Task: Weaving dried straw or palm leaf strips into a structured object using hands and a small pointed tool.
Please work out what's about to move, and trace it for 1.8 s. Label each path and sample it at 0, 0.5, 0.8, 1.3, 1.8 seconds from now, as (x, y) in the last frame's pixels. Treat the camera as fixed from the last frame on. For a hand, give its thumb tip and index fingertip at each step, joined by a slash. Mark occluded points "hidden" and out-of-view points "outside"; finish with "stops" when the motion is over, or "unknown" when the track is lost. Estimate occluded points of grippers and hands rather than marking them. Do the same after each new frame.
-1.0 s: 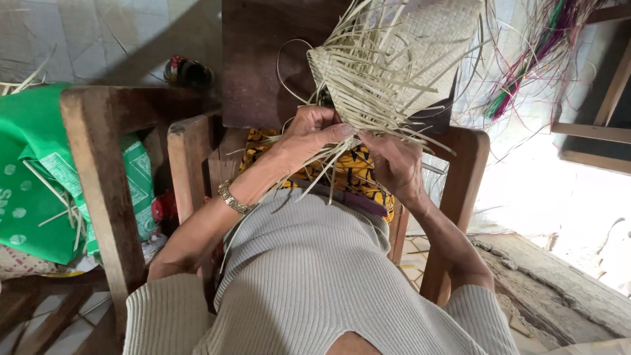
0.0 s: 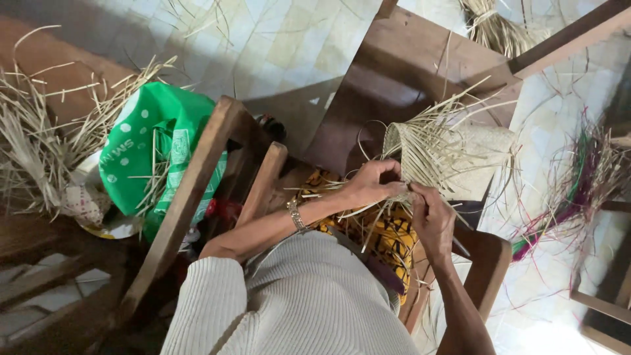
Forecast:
woven straw piece with loose strips: (439, 160) (427, 179) (415, 198) (411, 198) (424, 214)
small pointed metal tool: (458, 245) (462, 266) (459, 273) (453, 286) (456, 281)
left hand: (404, 187)/(402, 182) (399, 219)/(391, 219) (394, 243)/(385, 243) (382, 239)/(369, 245) (350, 351)/(338, 348)
right hand: (418, 194)/(413, 186) (408, 224)/(405, 216) (406, 240)/(400, 230) (393, 238)/(388, 235) (395, 232)/(393, 227)

